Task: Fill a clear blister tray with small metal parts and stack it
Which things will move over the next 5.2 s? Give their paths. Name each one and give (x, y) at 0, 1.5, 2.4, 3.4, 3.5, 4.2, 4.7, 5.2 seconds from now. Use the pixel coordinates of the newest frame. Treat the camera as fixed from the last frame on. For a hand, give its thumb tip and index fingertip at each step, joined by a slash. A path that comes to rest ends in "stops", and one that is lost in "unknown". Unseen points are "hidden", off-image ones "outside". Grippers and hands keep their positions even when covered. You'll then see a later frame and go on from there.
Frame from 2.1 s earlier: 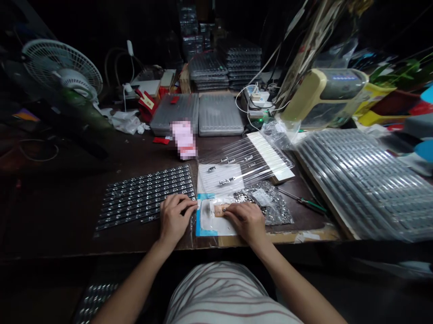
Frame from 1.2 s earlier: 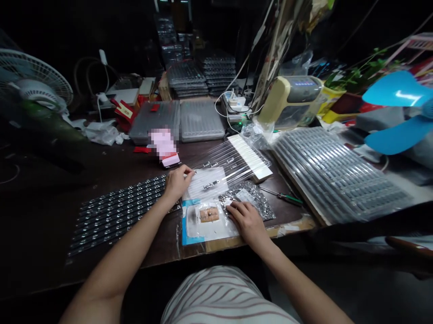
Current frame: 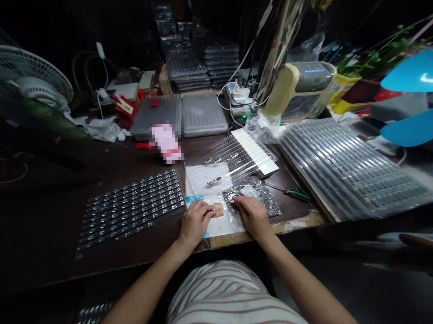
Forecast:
small metal part: (213, 211) hidden (185, 208) hidden hidden hidden hidden hidden
small metal part: (212, 182) (212, 182) (212, 182) (208, 181) (206, 182) (213, 210) (212, 209) (205, 206)
left hand: (213, 211)/(215, 209) (222, 211)/(223, 208) (187, 207)/(188, 206) (210, 184)/(210, 181) (206, 185)/(208, 180) (211, 211)/(214, 207) (209, 208)/(213, 207) (203, 206)/(206, 203)
right hand: (238, 204)/(231, 200) (237, 204)/(235, 202) (218, 211)/(218, 210) (238, 205)/(234, 203) (236, 203)/(233, 202) (238, 204)/(232, 200) (224, 208)/(223, 208) (220, 207)/(216, 200)

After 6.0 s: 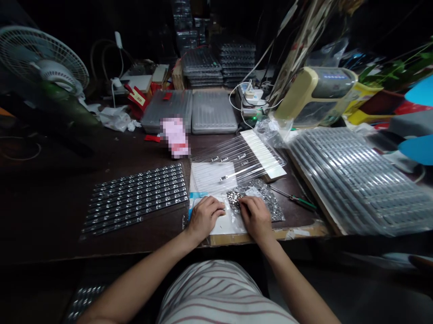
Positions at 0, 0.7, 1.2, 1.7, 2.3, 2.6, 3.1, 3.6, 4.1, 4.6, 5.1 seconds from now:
small metal part: (181, 207) (158, 211) hidden hidden hidden hidden hidden hidden hidden hidden hidden
small metal part: (224, 178) (224, 178) (224, 178) (214, 182) (214, 207) (216, 208) (216, 208) (210, 203) (202, 202) (195, 201) (187, 200)
left hand: (225, 210)/(227, 208) (156, 210)/(157, 210) (200, 187)/(202, 187) (214, 184)/(217, 181) (216, 208)/(218, 206) (218, 209)/(220, 207) (214, 205)/(216, 203) (210, 203)/(212, 201) (225, 208)/(228, 207) (226, 210)/(228, 209) (186, 203)/(188, 202)
right hand: (243, 203)/(238, 200) (212, 209)/(212, 208) (225, 208)/(221, 199) (241, 205)/(237, 198) (242, 204)/(239, 203) (244, 204)/(240, 204) (224, 207)/(223, 206) (224, 206)/(220, 198) (238, 204)/(234, 201) (241, 204)/(236, 201) (219, 207)/(220, 208)

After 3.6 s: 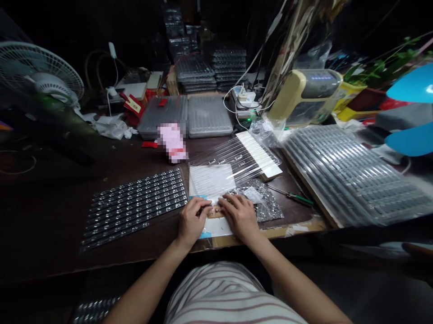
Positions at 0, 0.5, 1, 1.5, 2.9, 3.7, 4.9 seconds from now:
small metal part: (210, 206) (202, 206) (195, 205) (187, 205) hidden hidden hidden
small metal part: (212, 162) (212, 162) (212, 162) (212, 162) (201, 207) (217, 210) hidden
left hand: (210, 206)/(211, 204) (225, 210)/(227, 208) (225, 212)/(228, 210) (186, 207)/(188, 206) (203, 209)/(206, 205) (217, 211)/(219, 209) (222, 207)/(224, 205)
right hand: (223, 207)/(219, 200) (237, 205)/(233, 202) (240, 204)/(235, 202) (219, 209)/(220, 210) (239, 204)/(235, 202) stops

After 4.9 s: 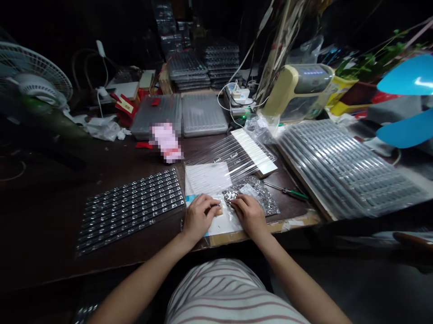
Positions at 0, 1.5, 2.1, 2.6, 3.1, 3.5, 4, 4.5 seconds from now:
small metal part: (217, 159) (217, 159) (213, 156) (204, 209) (212, 209) (212, 210) (206, 204) (211, 203)
left hand: (217, 206)/(220, 203) (169, 206)/(171, 204) (211, 158)/(210, 159) (203, 209)/(205, 205) (214, 210)/(214, 207) (214, 210)/(214, 208) (205, 203)/(207, 201) (210, 203)/(212, 201)
right hand: (233, 203)/(231, 203) (211, 209)/(210, 208) (234, 205)/(231, 199) (234, 202)/(231, 201) (235, 202)/(231, 201) (229, 204)/(227, 203) (212, 208)/(211, 207) (231, 205)/(228, 201)

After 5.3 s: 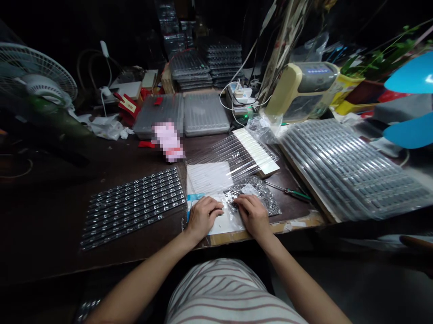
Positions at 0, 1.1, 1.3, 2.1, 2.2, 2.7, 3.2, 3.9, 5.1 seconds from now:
small metal part: (237, 160) (237, 160) (238, 160) (213, 209) (214, 209) (215, 208) (209, 204) hidden (190, 204)
left hand: (223, 209)/(225, 208) (231, 167)/(230, 166) (241, 163)/(239, 161) (215, 210)/(215, 208) (215, 210)/(215, 207) (212, 208)/(214, 207) (208, 204)/(210, 202) (222, 209)/(224, 206) (191, 204)/(192, 203)
right hand: (239, 203)/(233, 201) (235, 207)/(233, 203) (236, 205)/(233, 203) (239, 204)/(233, 202) (239, 204)/(232, 202) (226, 207)/(226, 206) (226, 208)/(220, 199) (243, 210)/(240, 200) (224, 208)/(222, 207)

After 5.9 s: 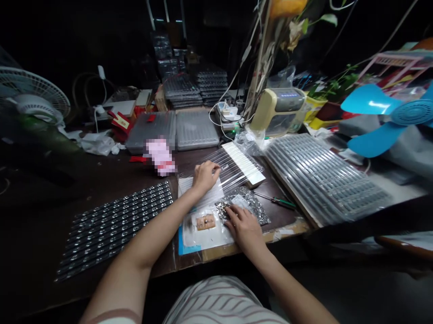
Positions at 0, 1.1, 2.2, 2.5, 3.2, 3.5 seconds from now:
small metal part: (220, 167) (205, 220) (200, 217) (209, 215) (201, 215) (198, 215)
left hand: (219, 171)/(219, 171) (205, 222)/(207, 219) (198, 216)/(200, 214) (207, 216)/(209, 214) (214, 221)/(216, 220) (197, 215)/(198, 214)
right hand: (225, 218)/(223, 208) (232, 215)/(225, 210) (223, 216)/(218, 208) (226, 213)/(223, 210) (231, 211)/(224, 207) (222, 215)/(218, 213)

